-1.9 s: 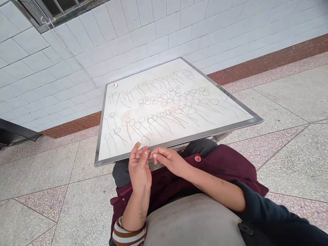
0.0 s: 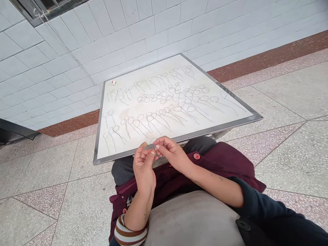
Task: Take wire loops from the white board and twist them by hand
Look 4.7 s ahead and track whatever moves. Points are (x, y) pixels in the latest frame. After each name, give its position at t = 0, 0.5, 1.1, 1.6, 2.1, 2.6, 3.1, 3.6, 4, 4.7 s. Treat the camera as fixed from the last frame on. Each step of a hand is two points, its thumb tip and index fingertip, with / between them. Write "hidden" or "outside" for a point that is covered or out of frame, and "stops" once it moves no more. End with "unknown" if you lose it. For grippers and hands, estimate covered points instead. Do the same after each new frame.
left hand: (154, 150)/(145, 144) (155, 151)/(148, 146) (156, 151)/(150, 145) (158, 152)/(150, 144) (159, 153)/(149, 143) (160, 153)/(150, 143) (160, 152)/(151, 142) (158, 153)/(149, 142) (154, 153)/(146, 144) (154, 152)/(146, 143)

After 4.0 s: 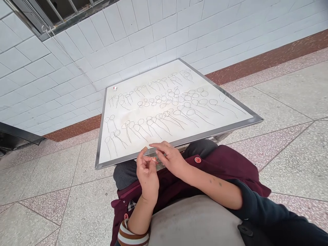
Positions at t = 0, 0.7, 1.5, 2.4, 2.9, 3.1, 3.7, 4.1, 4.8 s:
thin wire loop with twisted tail: (153, 154) (154, 154) (150, 155) (148, 154) (147, 156) (145, 155) (142, 158) (144, 157) (145, 156)
left hand: (154, 157)/(145, 148) (153, 157)/(146, 148) (149, 156)/(143, 149) (147, 157)/(140, 149) (146, 158)/(139, 151) (145, 158)/(138, 151) (140, 160)/(132, 152) (142, 161)/(134, 151) (143, 160)/(135, 151)
right hand: (157, 151)/(150, 146) (157, 147)/(154, 149) (154, 159)/(154, 161) (156, 162)/(155, 166) (156, 164)/(155, 167) (156, 164)/(155, 168) (160, 172)/(159, 177) (154, 168)/(151, 170) (152, 167)/(153, 170)

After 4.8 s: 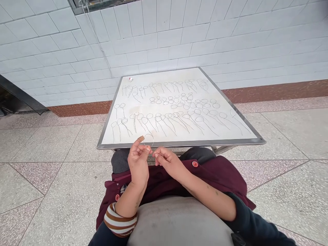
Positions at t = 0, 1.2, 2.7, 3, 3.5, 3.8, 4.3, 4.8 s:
thin wire loop with twisted tail: (151, 144) (157, 150) (157, 153) (144, 143) (121, 139) (135, 142) (135, 122) (130, 110)
left hand: (150, 146)/(143, 137) (155, 152)/(148, 139) (150, 145)/(151, 140) (143, 143)/(136, 135) (121, 139)/(113, 132) (135, 143)/(128, 134) (137, 145)/(144, 144) (156, 152)/(160, 156)
right hand: (155, 156)/(155, 159) (164, 148)/(162, 144) (157, 141)/(155, 141) (149, 154)/(149, 156) (151, 166)/(153, 172) (143, 136)/(144, 137) (135, 116)/(138, 119) (131, 102)/(132, 103)

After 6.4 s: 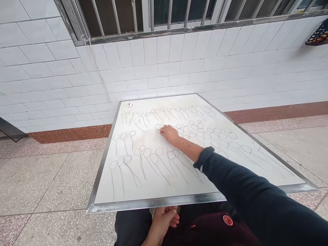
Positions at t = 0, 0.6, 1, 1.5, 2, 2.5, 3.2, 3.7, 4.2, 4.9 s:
thin wire loop: (159, 128) (174, 160) (202, 192) (207, 213) (197, 208) (191, 207) (173, 211) (166, 212) (178, 213) (177, 212)
left hand: (178, 206)/(176, 210) (188, 222)/(186, 213) (219, 215)/(191, 186) outside/(199, 209) (217, 244)/(186, 203) (210, 227)/(179, 193) (197, 227)/(165, 195) (190, 231)/(156, 197) (206, 235)/(170, 195) (199, 225)/(172, 192)
right hand: (163, 133)/(161, 136) (182, 158)/(181, 160) (226, 204)/(217, 196) (230, 233)/(230, 239) (219, 231)/(216, 236) (220, 220)/(217, 225) (221, 222)/(216, 231) outside/(227, 245) outside/(195, 243) (205, 236)/(189, 225)

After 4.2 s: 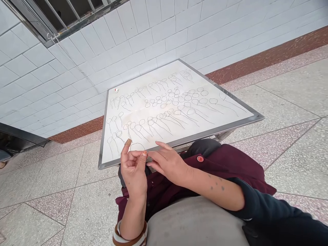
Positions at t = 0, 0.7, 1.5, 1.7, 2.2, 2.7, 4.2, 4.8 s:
thin wire loop: (138, 150) (142, 151) (143, 150) (144, 148) (147, 146) (147, 146) (151, 149) (151, 149)
left hand: (145, 152)/(129, 140) (148, 151)/(135, 141) (148, 151)/(134, 141) (146, 151)/(133, 139) (149, 152)/(140, 142) (150, 153)/(138, 143) (154, 154)/(143, 143) (155, 153)/(144, 141)
right hand: (151, 161)/(147, 160) (155, 157)/(147, 155) (154, 156)/(149, 157) (155, 154)/(151, 157) (155, 150)/(154, 156) (156, 153)/(153, 154) (154, 156)/(159, 161) (155, 155)/(159, 157)

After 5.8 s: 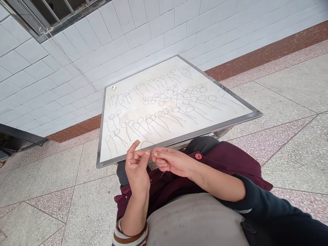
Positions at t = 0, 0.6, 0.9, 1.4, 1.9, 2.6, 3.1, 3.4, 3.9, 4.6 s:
thin wire loop: (147, 148) (145, 149) (144, 150) (144, 147) (145, 147) (138, 148) (128, 148) (130, 149) (137, 149) (150, 150)
left hand: (149, 151)/(139, 141) (149, 152)/(136, 141) (147, 151)/(135, 142) (145, 151)/(137, 141) (147, 152)/(138, 142) (143, 151)/(132, 143) (133, 151)/(122, 144) (134, 151)/(124, 145) (139, 153)/(128, 143) (151, 156)/(141, 143)
right hand: (152, 154)/(155, 160) (152, 157)/(153, 161) (153, 158)/(151, 162) (152, 156)/(148, 160) (152, 154)/(150, 162) (155, 159)/(149, 161) (162, 164)/(156, 167) (166, 167)/(160, 171) (174, 149)/(172, 154) (158, 159)/(158, 163)

